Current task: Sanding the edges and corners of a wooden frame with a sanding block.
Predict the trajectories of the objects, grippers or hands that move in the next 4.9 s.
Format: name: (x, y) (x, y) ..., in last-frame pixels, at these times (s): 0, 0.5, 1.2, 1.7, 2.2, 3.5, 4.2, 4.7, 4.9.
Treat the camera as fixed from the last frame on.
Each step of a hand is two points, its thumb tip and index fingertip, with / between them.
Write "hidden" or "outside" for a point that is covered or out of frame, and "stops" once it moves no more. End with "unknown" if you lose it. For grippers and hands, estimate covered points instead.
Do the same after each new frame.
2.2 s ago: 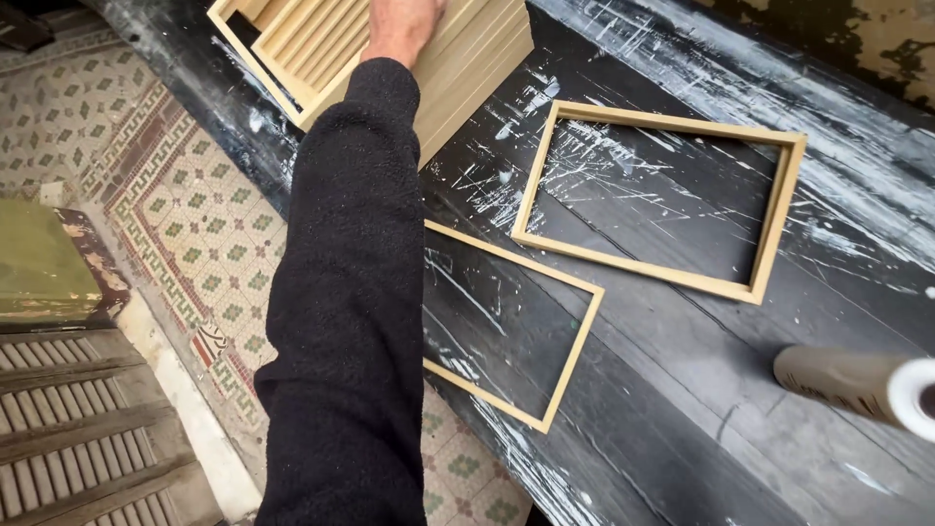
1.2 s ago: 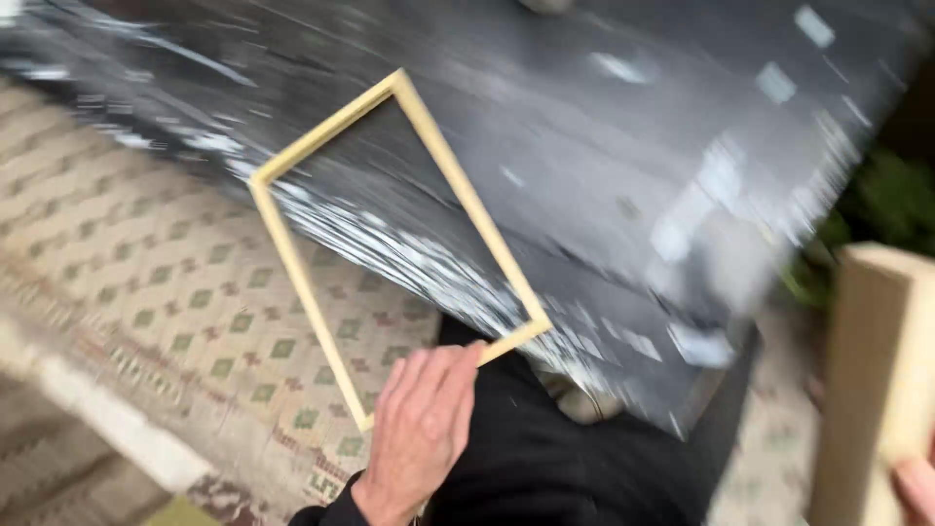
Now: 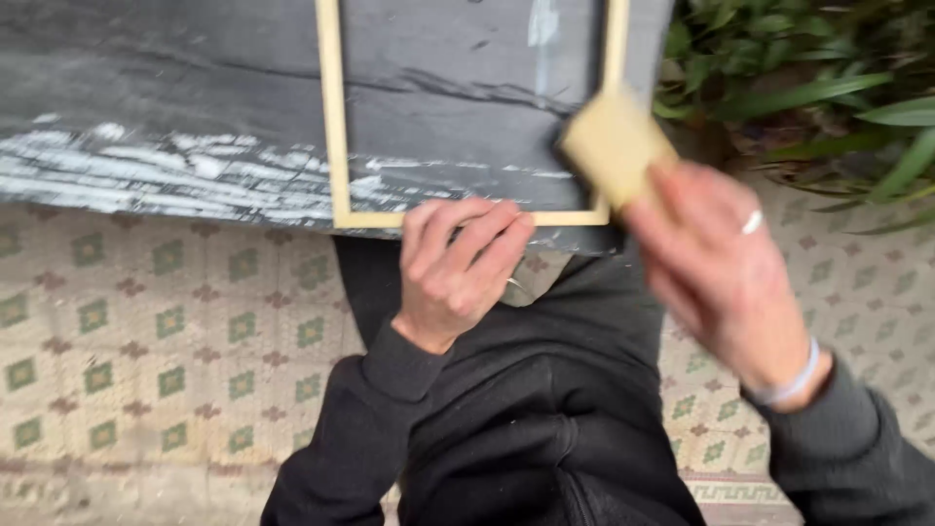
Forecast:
light wooden rectangular frame: (473, 91) (470, 82) (456, 89) (461, 99) (459, 101) (463, 92) (450, 88) stops
wooden sanding block: (631, 168) (644, 175) (583, 195) (584, 205) (579, 200) (617, 207) (596, 205) (588, 189) (579, 163)
right hand: (632, 261)/(607, 203) (641, 260)/(615, 205) (613, 266)/(601, 216) (618, 271)/(607, 224) (602, 257)/(597, 210) (628, 256)/(616, 214) (635, 271)/(622, 223) (634, 258)/(627, 204) (638, 250)/(618, 204)

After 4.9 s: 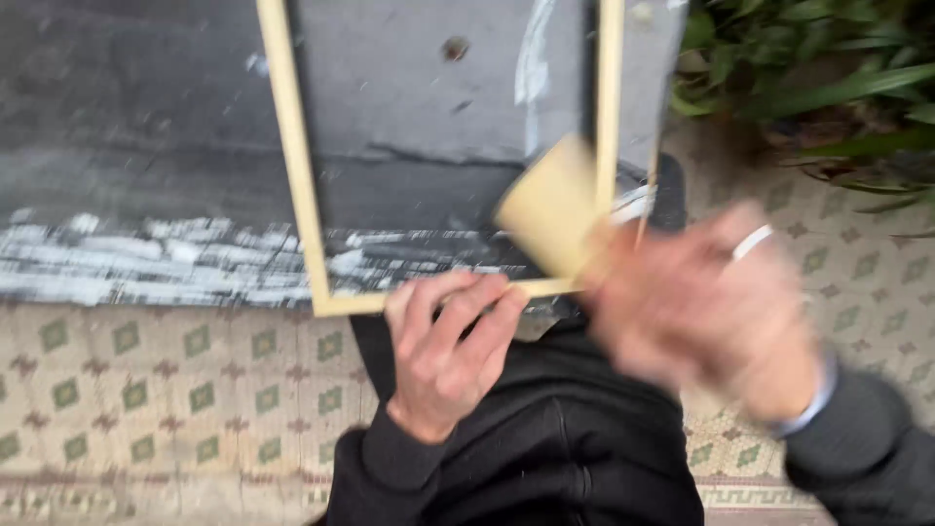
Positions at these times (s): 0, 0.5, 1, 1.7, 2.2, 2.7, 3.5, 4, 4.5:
light wooden rectangular frame: (450, 134) (448, 135) (449, 143) (447, 146) (447, 138) (452, 148) (441, 152) (446, 143) (440, 151)
wooden sanding block: (584, 237) (593, 223) (596, 229) (643, 252) (636, 249) (636, 268) (628, 252) (619, 274) (597, 284)
right hand: (653, 332)/(628, 285) (654, 306)/(634, 269) (642, 331)/(626, 279) (647, 343)/(633, 298) (641, 344)/(625, 296) (609, 323)/(595, 277) (639, 338)/(620, 295) (638, 340)/(626, 306) (634, 344)/(620, 306)

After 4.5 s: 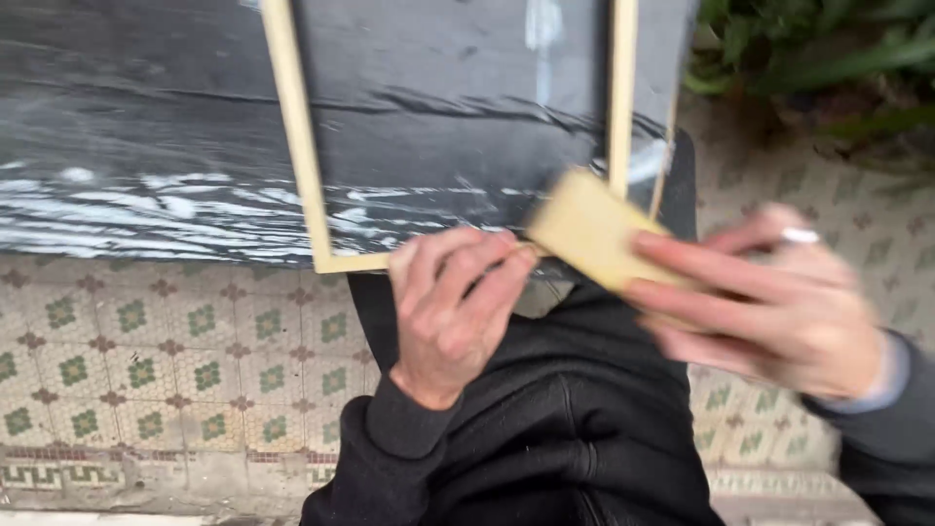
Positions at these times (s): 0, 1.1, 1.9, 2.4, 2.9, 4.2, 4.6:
light wooden rectangular frame: (459, 105) (459, 75) (466, 82) (494, 42) (352, 97) (348, 112) (345, 131)
wooden sanding block: (619, 248) (662, 261) (807, 292) (889, 309) (685, 222) (610, 198) (563, 178)
left hand: (532, 268)/(527, 255) (533, 268)/(523, 262) (622, 294)/(637, 258) (626, 91)/(631, 17) (471, 267)/(491, 223) (485, 240)/(495, 221) (489, 242)/(496, 221)
right hand: (656, 312)/(644, 269) (687, 337)/(663, 293) unknown

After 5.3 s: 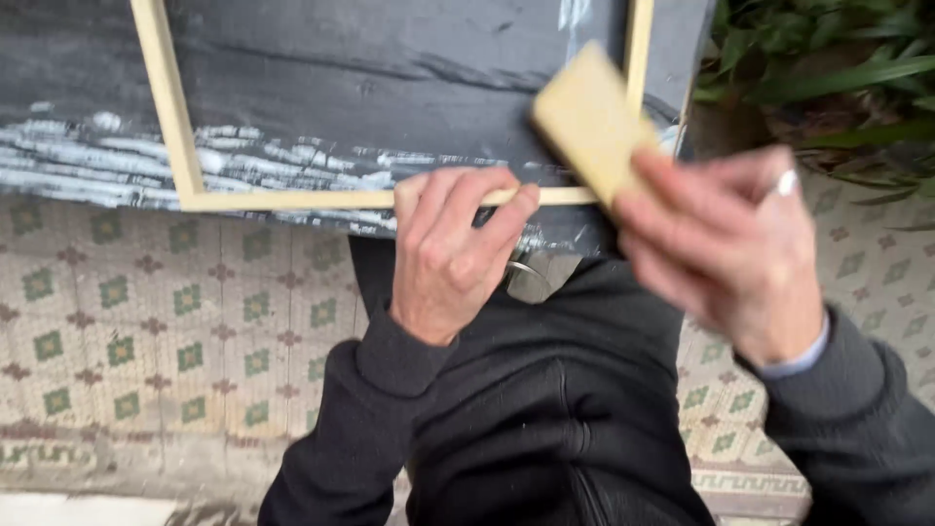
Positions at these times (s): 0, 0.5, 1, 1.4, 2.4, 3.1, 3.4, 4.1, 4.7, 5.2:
light wooden rectangular frame: (400, 80) (397, 80) (404, 57) (415, 47) (410, 41) (412, 43) (419, 34) (426, 39) (475, 82) (448, 107)
wooden sanding block: (611, 146) (602, 160) (610, 160) (668, 140) (671, 140) (679, 171) (632, 152) (789, 300) (865, 287) (630, 176)
left hand: (521, 216)/(533, 194) (522, 216)/(534, 190) (525, 222)/(539, 194) (523, 233)/(542, 199) (524, 225)/(540, 192) (530, 219)/(538, 193) (539, 213)/(541, 191) (622, 267)/(641, 224) (598, 267)/(621, 199) (508, 246)/(509, 227)
right hand: (647, 247)/(649, 199) (654, 250)/(648, 204) (672, 253)/(661, 205) (677, 256)/(663, 198) (670, 253)/(665, 200) (685, 259)/(676, 213) (679, 265)/(670, 211) (783, 341)/(816, 302) (837, 329)/(878, 272) (641, 267)/(624, 213)

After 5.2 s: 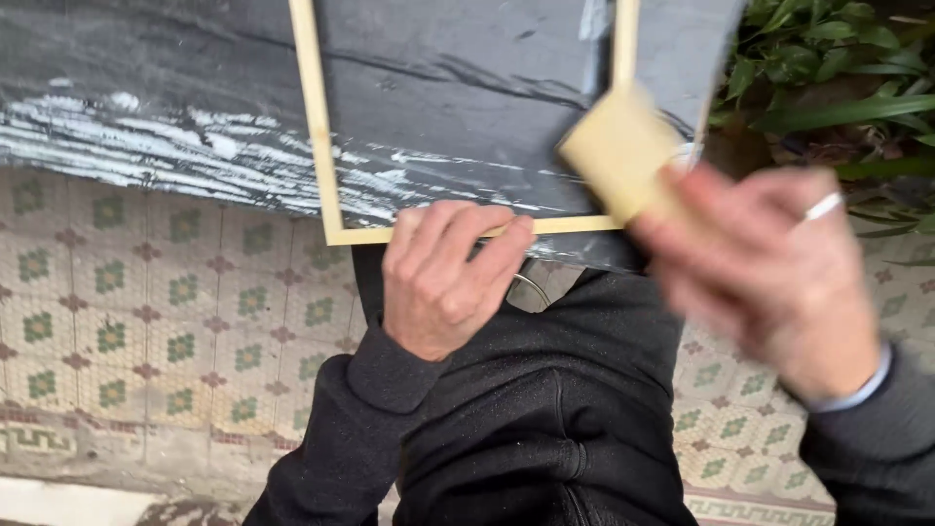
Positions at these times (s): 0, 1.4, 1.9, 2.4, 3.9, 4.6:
light wooden rectangular frame: (467, 95) (450, 107) (464, 103) (455, 102) (465, 87) (463, 72)
wooden sanding block: (643, 175) (565, 187) (581, 187) (571, 188) (579, 200) (631, 152)
right hand: (647, 267)/(635, 211) (625, 268)/(609, 210) (634, 264)/(629, 208) (620, 274)/(611, 213) (650, 277)/(635, 218) (656, 270)/(640, 221)

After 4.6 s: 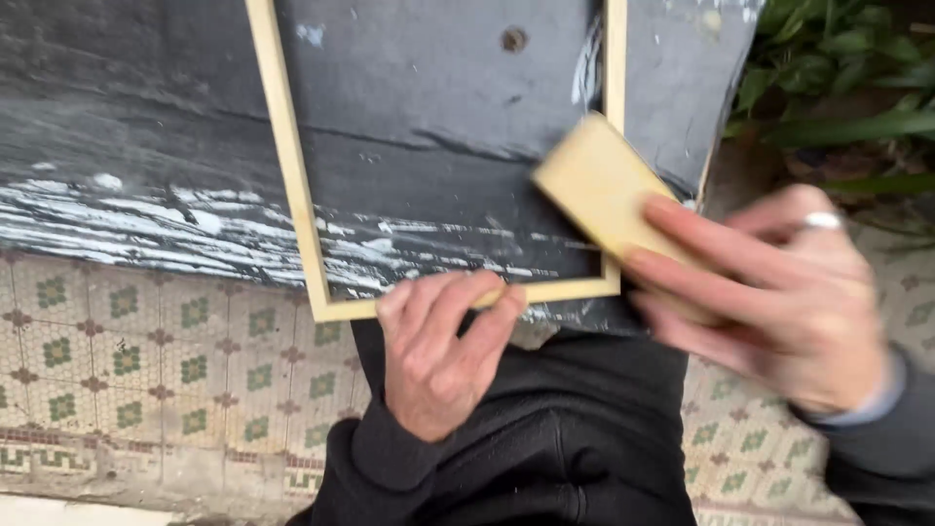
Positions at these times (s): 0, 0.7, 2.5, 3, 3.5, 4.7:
light wooden rectangular frame: (447, 139) (451, 137) (459, 151) (451, 124) (450, 125) (460, 174)
wooden sanding block: (625, 212) (628, 237) (643, 271) (741, 317) (818, 354) (596, 198)
left hand: (508, 317)/(517, 294) (511, 311)/(515, 290) (519, 305)/(473, 318) (543, 316)/(534, 306) (583, 338)/(618, 294) (524, 308)/(539, 294)
right hand: (657, 332)/(636, 288) (628, 352)/(621, 305) (685, 352)/(655, 307) unknown

